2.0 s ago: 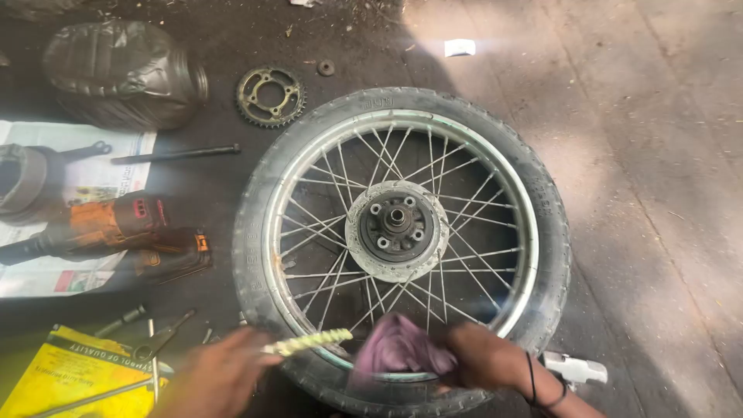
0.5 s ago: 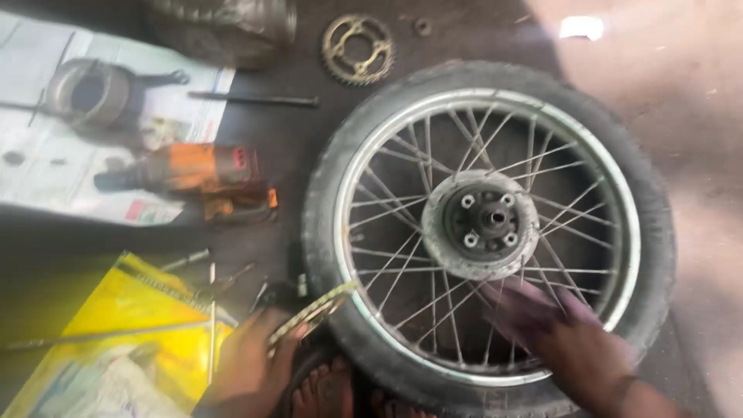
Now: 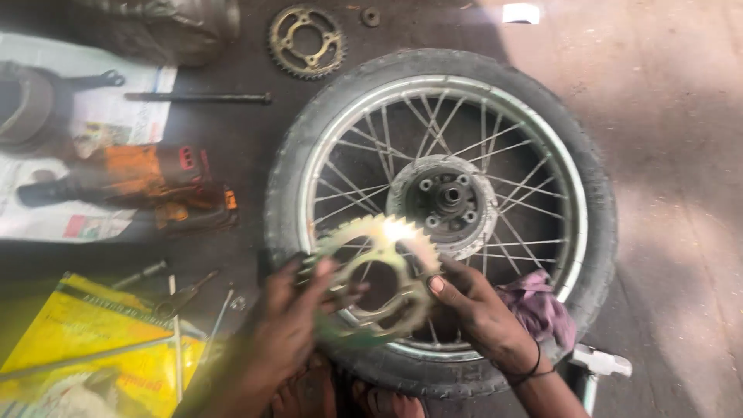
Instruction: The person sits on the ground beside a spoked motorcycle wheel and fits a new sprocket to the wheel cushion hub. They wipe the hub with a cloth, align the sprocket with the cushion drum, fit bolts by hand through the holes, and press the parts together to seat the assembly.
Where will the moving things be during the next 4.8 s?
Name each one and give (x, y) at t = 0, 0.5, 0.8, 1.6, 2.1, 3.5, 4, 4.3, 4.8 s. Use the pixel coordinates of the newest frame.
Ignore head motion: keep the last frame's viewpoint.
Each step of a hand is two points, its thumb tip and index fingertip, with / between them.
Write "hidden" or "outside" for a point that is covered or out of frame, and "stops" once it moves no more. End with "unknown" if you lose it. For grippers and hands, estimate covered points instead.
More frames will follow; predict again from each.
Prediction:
shiny green-gold sprocket: (371, 279) (441, 275) (421, 291) (457, 285) (451, 304) (460, 198) stops
left hand: (322, 269)/(336, 260) (352, 252)/(381, 268) (323, 236)/(383, 257) (388, 273)/(411, 274) (390, 287)/(415, 304) (418, 180)/(426, 210) (421, 182)/(424, 214) (426, 184)/(428, 214) (413, 183)/(419, 216)
right hand: (435, 276)/(420, 261) (505, 275)/(483, 259) (495, 318)/(471, 314) (517, 247)/(501, 251) (503, 287)/(488, 271) (499, 166)/(499, 170) (504, 177)/(502, 180) (507, 181)/(503, 183) (515, 177)/(509, 176)

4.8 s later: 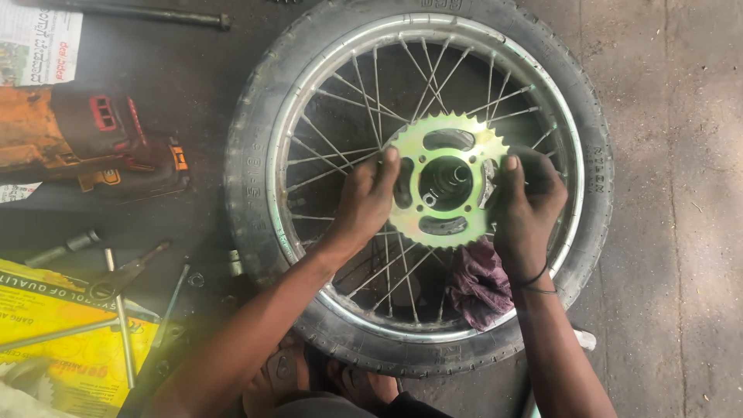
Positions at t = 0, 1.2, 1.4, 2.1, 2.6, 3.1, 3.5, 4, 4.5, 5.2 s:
shiny green-gold sprocket: (446, 181) (277, 290) (256, 293) (264, 297) stops
dark round sprocket carrier drum: (447, 182) (456, 170) (588, 161) (462, 259) (411, 275) (387, 286) (351, 300) (320, 308) (335, 304) (349, 306)
metal axle sleeve: hidden hidden (489, 139) (489, 139) (489, 139) (489, 139) (489, 139) (485, 145) (447, 254) (429, 325)
dark ring spacer collar: (460, 174) (594, 165) (632, 163) (493, 263) (435, 280) (409, 293) (357, 306) (311, 323) (305, 327) hidden
left hand: (391, 154)/(392, 190) (193, 269)/(235, 268) (168, 274)/(219, 271) (206, 280)/(190, 289) (227, 275)/(212, 286) (238, 281)/(219, 266) (290, 262)/(337, 263) (249, 273)/(304, 270) (269, 253)/(333, 255) (309, 275)/(350, 270)
right hand: (511, 159)/(504, 156) (466, 195)/(476, 146) (586, 187)/(601, 141) (454, 285)/(484, 231) (400, 306)/(429, 244) (380, 322)/(401, 260) (362, 332)/(368, 258) (478, 150)/(486, 141) (448, 224)/(435, 223) (438, 280)/(411, 283)

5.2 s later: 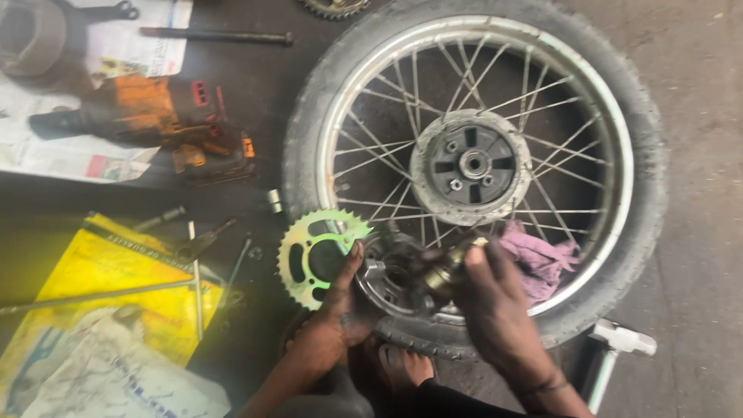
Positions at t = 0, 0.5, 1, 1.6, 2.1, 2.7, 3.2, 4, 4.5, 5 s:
dark round sprocket carrier drum: (391, 274) (398, 294) (395, 292) (392, 290) (391, 287) (366, 232) (385, 223) (413, 233) (402, 238) (369, 241)
metal axle sleeve: (450, 267) (424, 286) (408, 287) (437, 272) (449, 270) (412, 275) (436, 275) hidden hidden hidden
dark ring spacer collar: hidden hidden hidden hidden hidden hidden hidden (427, 260) (426, 254) (496, 195)
left hand: (355, 244)/(395, 244) (345, 289)/(401, 228) (346, 294)/(398, 229) (347, 282)/(391, 235) (343, 254)/(397, 239) (297, 215)/(382, 213) (314, 218)/(392, 214) (407, 278)/(401, 218) (393, 258)/(387, 224) (348, 250)/(352, 226)
right hand: (474, 248)/(449, 252) (432, 304)/(436, 272) (421, 308)/(423, 276) (469, 290)/(470, 269) (479, 271)/(471, 243) (443, 287)/(446, 260) (404, 281)/(421, 247) (426, 275)/(441, 213) (418, 288)/(438, 235) (478, 207)/(511, 186)

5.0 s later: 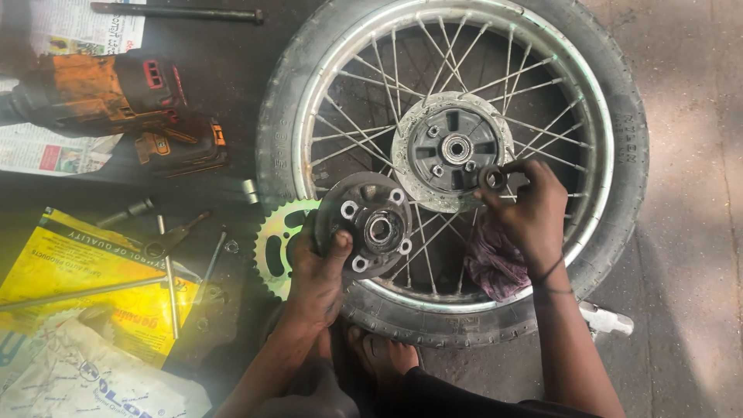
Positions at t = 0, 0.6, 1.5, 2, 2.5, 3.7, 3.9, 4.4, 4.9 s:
dark round sprocket carrier drum: (366, 225) (382, 234) (383, 237) (382, 236) (375, 235) (388, 243) (390, 240) (410, 251) (434, 260)
metal axle sleeve: hidden (470, 232) (424, 252) (423, 249) (418, 245) (438, 263) (440, 256) (454, 281) (454, 319)
dark ring spacer collar: (493, 179) (490, 166) (490, 166) (490, 166) (461, 244) (418, 257) (422, 253) (439, 269) (449, 290)
left hand: (344, 233)/(348, 210) (360, 238)/(365, 222) (374, 246)/(366, 230) (374, 243)/(367, 230) (369, 240)/(363, 231) (395, 262)/(378, 244) (393, 264)/(366, 238) (407, 275)/(395, 244) (433, 307)/(408, 231)
right hand: (475, 191)/(508, 170) (488, 230)/(489, 208) (416, 269)/(437, 240) (482, 184)/(514, 141) (461, 277)/(472, 234) (423, 279)/(434, 247) (422, 270)/(431, 242) (461, 260)/(437, 217) (463, 294)/(447, 230)

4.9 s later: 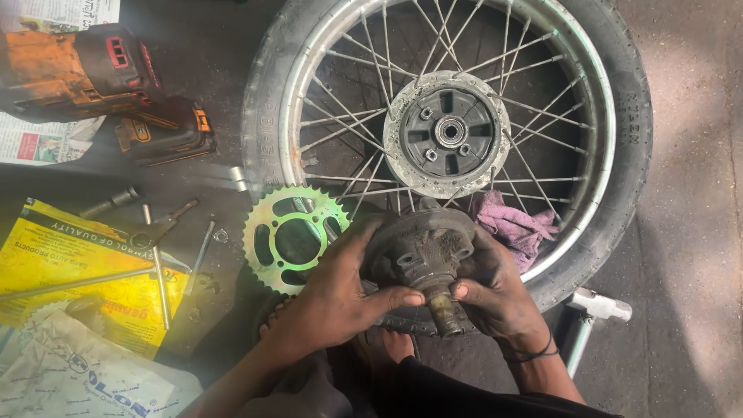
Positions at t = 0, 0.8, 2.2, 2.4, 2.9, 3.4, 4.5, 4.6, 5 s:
dark round sprocket carrier drum: (423, 253) (423, 259) (419, 282) (422, 273) (415, 243) (450, 237) (407, 274) (413, 277) (410, 280)
metal axle sleeve: (445, 313) (443, 319) (412, 277) (407, 271) (393, 255) (378, 237) (425, 261) (436, 267) (436, 271)
dark ring spacer collar: (435, 288) (435, 292) hidden hidden hidden (371, 245) hidden hidden hidden
left hand: (422, 303)/(396, 222) (425, 313)/(401, 217) (362, 315)/(335, 234) (357, 286)/(362, 246) (380, 266)/(376, 264) (373, 266)/(377, 244) (425, 312)/(402, 212) (430, 301)/(416, 221) (388, 295)/(392, 226)
right hand: (453, 289)/(438, 219) (452, 299)/(445, 227) (425, 324)/(430, 324) (412, 323)/(434, 310) (420, 288)/(436, 214) (468, 257)/(460, 241) (406, 271)/(427, 244) (472, 253)/(438, 241) (437, 275)/(455, 258)

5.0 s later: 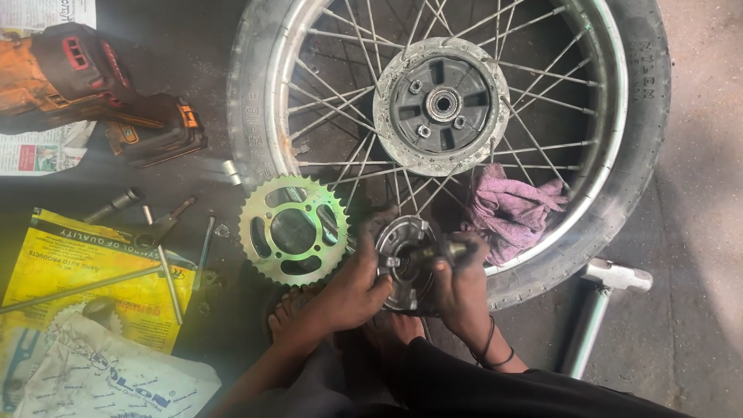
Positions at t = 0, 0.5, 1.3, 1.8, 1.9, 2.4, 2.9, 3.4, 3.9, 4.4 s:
metal axle sleeve: (439, 251) (406, 255) (411, 254) (430, 261) (430, 260) (464, 263) hidden hidden hidden (413, 251)
dark ring spacer collar: hidden hidden hidden (412, 265) (402, 266) hidden hidden hidden hidden (385, 198)
left hand: (387, 279)/(388, 207) (380, 276)/(387, 204) (391, 261)/(398, 204) (435, 304)/(431, 239) (434, 293)/(427, 247) (431, 280)/(425, 235) (428, 291)/(409, 208) (405, 236)/(394, 205) (412, 237)/(399, 208) (393, 231)/(388, 207)
right hand: (439, 256)/(459, 236) (423, 273)/(410, 239) (416, 269)/(416, 242) (439, 275)/(442, 250) (445, 272)/(444, 249) (475, 250)/(468, 242) (416, 291)/(409, 262) (421, 275)/(421, 245) (455, 217)/(459, 205) (423, 266)/(422, 247)

